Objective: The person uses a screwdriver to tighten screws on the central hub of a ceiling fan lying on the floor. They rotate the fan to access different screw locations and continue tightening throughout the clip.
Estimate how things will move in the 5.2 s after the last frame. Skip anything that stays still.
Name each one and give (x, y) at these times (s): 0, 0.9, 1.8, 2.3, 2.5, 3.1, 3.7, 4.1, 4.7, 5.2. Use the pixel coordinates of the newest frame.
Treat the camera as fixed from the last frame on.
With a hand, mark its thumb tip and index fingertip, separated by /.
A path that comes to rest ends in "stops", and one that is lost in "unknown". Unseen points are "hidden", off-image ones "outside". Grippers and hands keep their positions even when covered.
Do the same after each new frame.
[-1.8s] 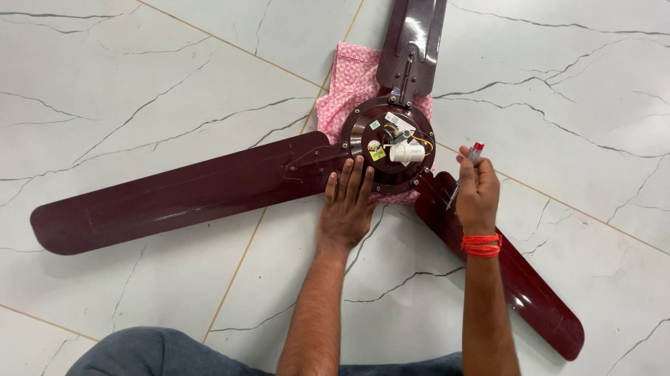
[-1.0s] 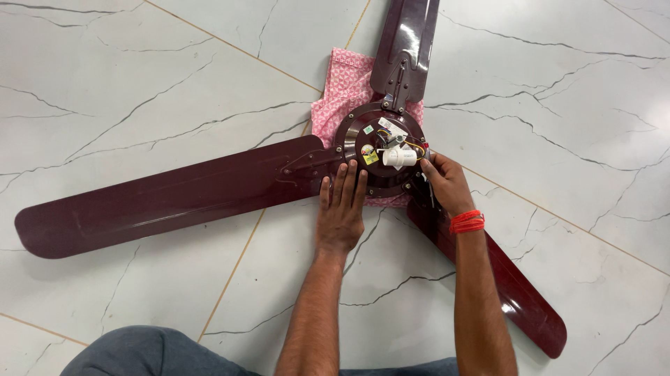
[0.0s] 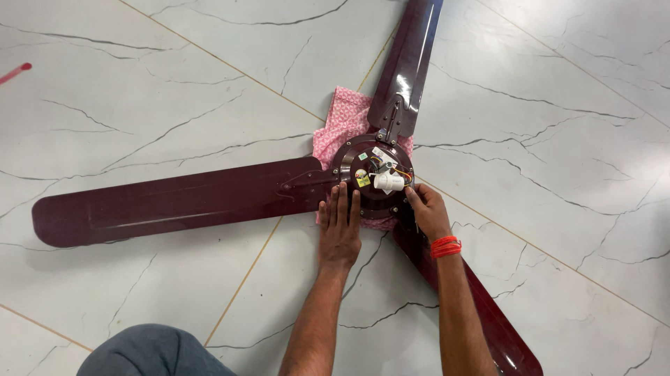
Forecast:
clear screwdriver with red cap: (412, 190) (434, 191) (431, 190) (427, 196) (418, 197) stops
white fan capacitor: (389, 182) (389, 182) (394, 171) (380, 165) stops
left hand: (348, 220)/(354, 190) (339, 224)/(342, 187) (383, 214)/(378, 180) (380, 210)/(381, 178) stops
right hand: (408, 190)/(405, 195) (428, 188)/(438, 184) (428, 186)/(435, 196) (423, 197)/(429, 198) (417, 198)/(424, 197) (417, 198)/(422, 196) (425, 197)/(428, 195) (427, 196)/(430, 195) (427, 196)/(430, 195) (433, 196)/(425, 194)

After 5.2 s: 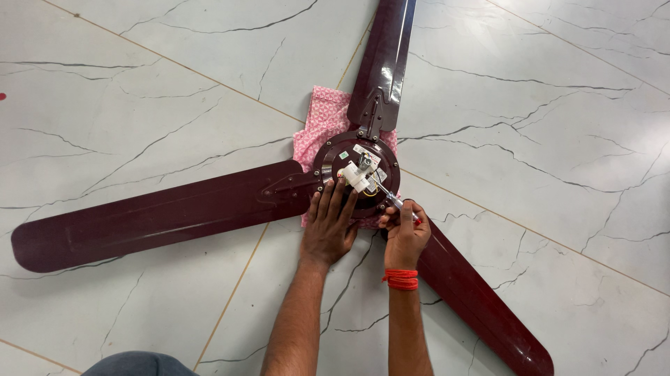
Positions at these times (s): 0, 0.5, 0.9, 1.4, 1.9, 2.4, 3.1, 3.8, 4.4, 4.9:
clear screwdriver with red cap: (396, 202) (394, 201) (394, 201) (391, 204) (382, 204) stops
right hand: (409, 203)/(403, 202) (402, 205)/(397, 200) (399, 207)/(398, 198) (403, 205)/(396, 226) (392, 207)/(380, 221) (378, 209)/(368, 208) (382, 208)/(372, 216) (386, 207)/(377, 207) (389, 207)/(376, 212) (388, 207)/(375, 212)

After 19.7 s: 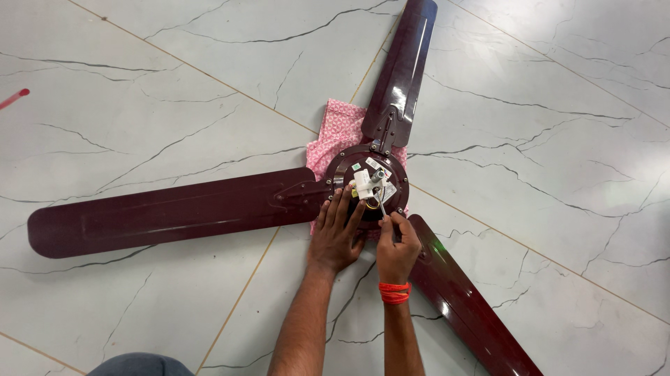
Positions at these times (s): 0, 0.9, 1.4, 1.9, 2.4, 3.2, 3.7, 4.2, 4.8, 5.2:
clear screwdriver with red cap: (384, 215) (387, 218) (387, 215) (392, 218) (418, 211) (372, 215) (387, 216) (375, 235) (368, 205) (355, 198)
white fan capacitor: (363, 184) (364, 184) (365, 187) (366, 189) (367, 189) (370, 191) stops
left hand: (364, 235)/(364, 199) (364, 236)/(364, 199) (365, 234)/(369, 201) (366, 234)/(372, 204) (361, 227)/(377, 205) (360, 227)/(370, 207) (351, 227)/(375, 204) (353, 229)/(374, 208) (312, 266)/(306, 229) (310, 264)/(303, 229)
right hand: (387, 217)/(388, 214) (380, 219)/(390, 219) (389, 218)/(387, 219) (387, 219)/(395, 221) (415, 219)/(413, 218) (368, 222)/(366, 216) (386, 221)/(386, 212) (374, 245)/(376, 237) (369, 206)/(384, 190) (354, 201)/(368, 180)

